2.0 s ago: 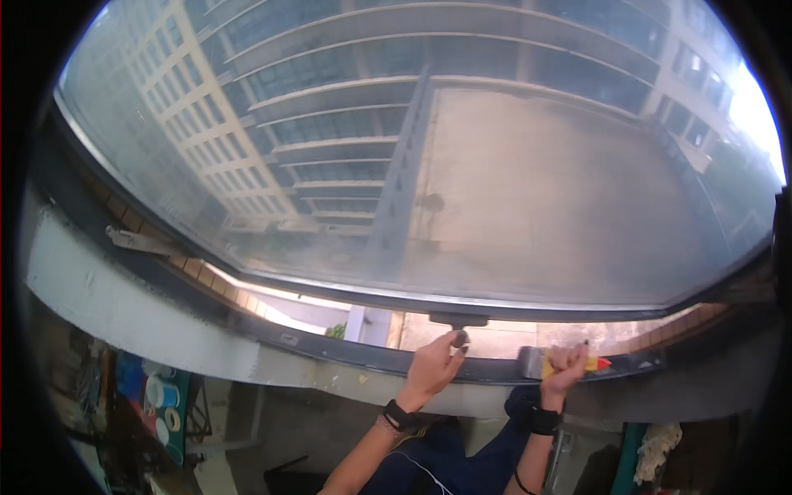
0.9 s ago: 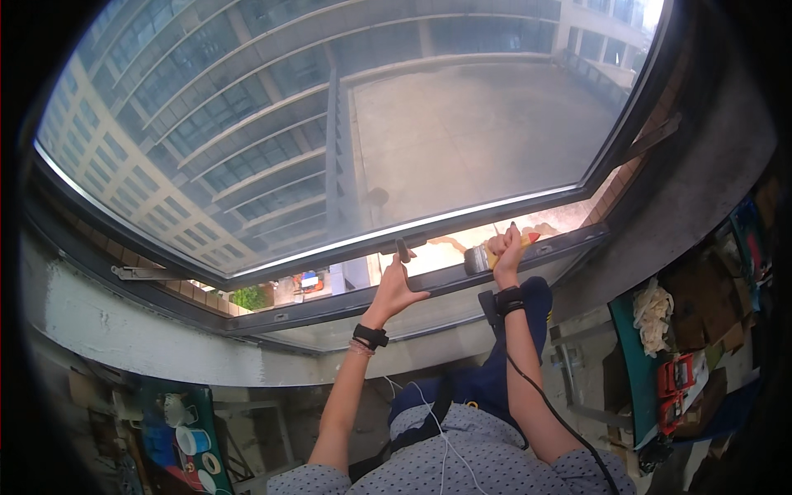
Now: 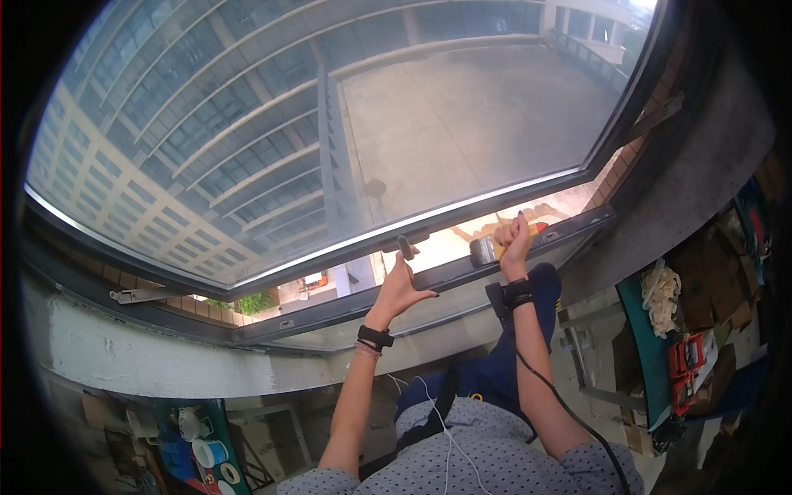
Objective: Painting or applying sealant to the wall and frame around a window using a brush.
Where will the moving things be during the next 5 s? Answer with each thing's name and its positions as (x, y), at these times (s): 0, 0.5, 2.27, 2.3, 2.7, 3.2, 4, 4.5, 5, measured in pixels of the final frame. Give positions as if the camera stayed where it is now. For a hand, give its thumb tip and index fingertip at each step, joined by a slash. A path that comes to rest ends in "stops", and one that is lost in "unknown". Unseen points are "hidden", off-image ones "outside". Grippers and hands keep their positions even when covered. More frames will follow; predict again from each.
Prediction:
yellow paintbrush with red tip: (504, 243) (505, 244) (505, 241) (504, 242) (484, 240) (441, 269) (527, 237) stops
right hand: (522, 213)/(519, 235) (524, 215)/(519, 238) (523, 213)/(521, 236) (521, 212)/(519, 235) (467, 225)/(475, 240) (429, 248)/(435, 267) (541, 209)/(538, 233) (548, 211)/(543, 234) (550, 215)/(543, 238)

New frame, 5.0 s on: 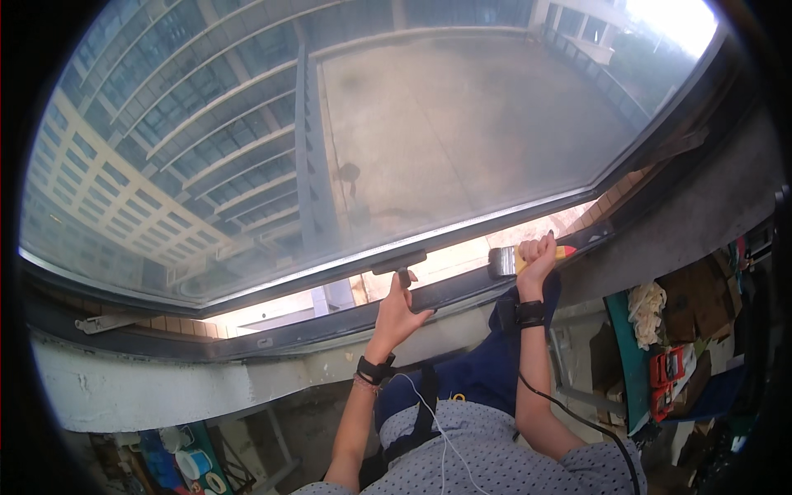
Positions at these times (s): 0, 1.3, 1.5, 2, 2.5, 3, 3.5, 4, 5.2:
yellow paintbrush with red tip: (527, 257) (458, 270) (510, 259) (678, 239) hidden (657, 274) hidden (691, 264) (716, 233)
right hand: (554, 233)/(545, 256) (468, 242)/(467, 266) (515, 237)/(513, 260) (672, 231)/(676, 245) unknown

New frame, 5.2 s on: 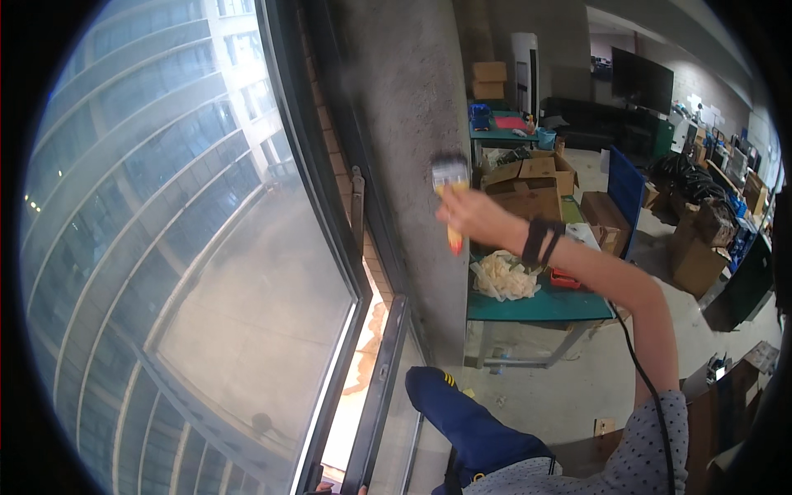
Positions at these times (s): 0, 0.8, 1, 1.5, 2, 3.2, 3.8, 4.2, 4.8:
yellow paintbrush with red tip: (452, 200) (419, 37) (416, 28) (461, 279) (434, 110) (439, 194) (444, 187) (448, 24) (478, 259)
right hand: (460, 212)/(463, 206) (414, 42)/(421, 36) (407, 48)/(410, 41) (455, 288)/(456, 281) (422, 125)/(445, 132) (440, 214)/(443, 208) (444, 201)/(451, 200) (438, 43)/(441, 33) (480, 269)/(478, 261)

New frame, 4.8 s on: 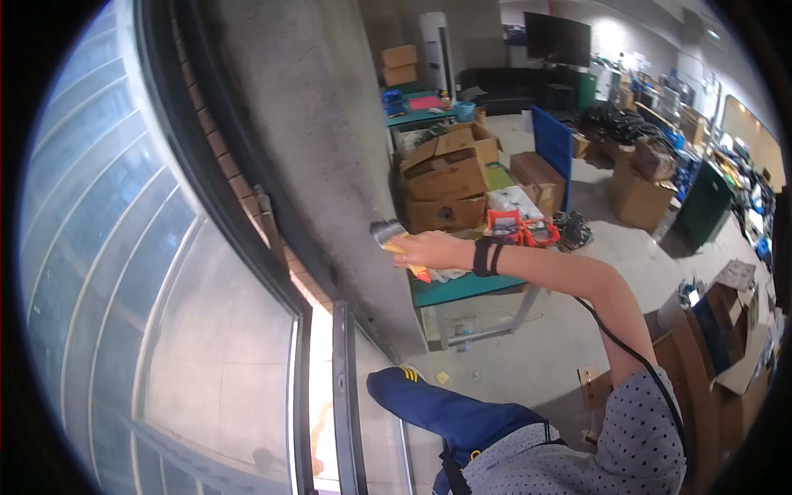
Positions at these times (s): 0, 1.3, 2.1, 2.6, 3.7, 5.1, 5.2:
yellow paintbrush with red tip: (401, 250) (361, 335) (334, 447) (319, 339) (361, 234) (327, 317) (330, 313)
right hand: (405, 260)/(402, 252) (359, 338)/(359, 333) (328, 455)/(335, 453) (311, 318)/(314, 334) (356, 236)/(354, 229) (317, 316)/(329, 310) (319, 317)/(332, 312)

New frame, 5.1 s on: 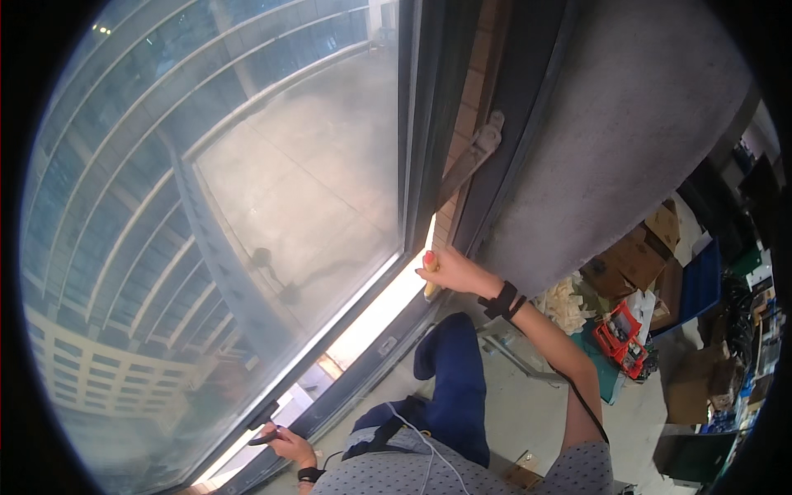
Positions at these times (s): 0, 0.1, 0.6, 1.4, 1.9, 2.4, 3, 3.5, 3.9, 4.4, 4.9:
yellow paintbrush with red tip: (431, 277) (437, 276) (616, 245) (693, 145) (562, 262) (662, 224) (603, 208) (521, 284) (611, 264) (582, 319) (584, 305)
left hand: (281, 427)/(273, 423) (279, 427)/(271, 424) (273, 419)/(266, 416) (278, 414)/(271, 415) (280, 417)/(274, 413) (275, 420)/(277, 415) (280, 420)/(273, 421) (271, 411)/(268, 413) (271, 416)/(265, 417) (264, 413)/(250, 416) (275, 417)/(262, 421)
right hand: (423, 270)/(438, 270) (424, 273)/(439, 274) (559, 243)/(590, 207) (657, 126)/(672, 128) (551, 252)/(566, 259) (627, 200)/(638, 216) (553, 210)/(585, 232) (495, 296)/(514, 297) (592, 264)/(592, 248) (599, 331)/(604, 301) (602, 312)/(590, 304)

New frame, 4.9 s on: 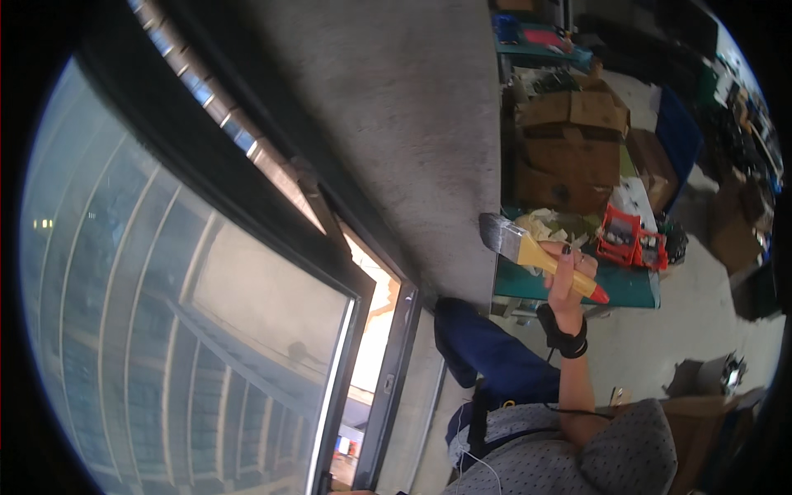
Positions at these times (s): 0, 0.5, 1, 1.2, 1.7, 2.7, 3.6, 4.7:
yellow paintbrush with red tip: (538, 255) (528, 249) (550, 225) (538, 171) (530, 246) (521, 257) (538, 253) (516, 263)
left hand: (329, 491)/outside (321, 439)/(305, 443) (336, 373)/(316, 375) (337, 364)/(317, 364) (337, 350)/(317, 350) (331, 339)/(311, 338) (321, 339)/(299, 338) (315, 341)/(292, 342)
right hand: (563, 250)/(546, 248) (533, 247)/(530, 242) (600, 215)/(555, 194) (579, 172)/(544, 155) (544, 231)/(530, 236) (541, 243)/(527, 243) (564, 231)/(530, 235) (520, 245)/(506, 258)

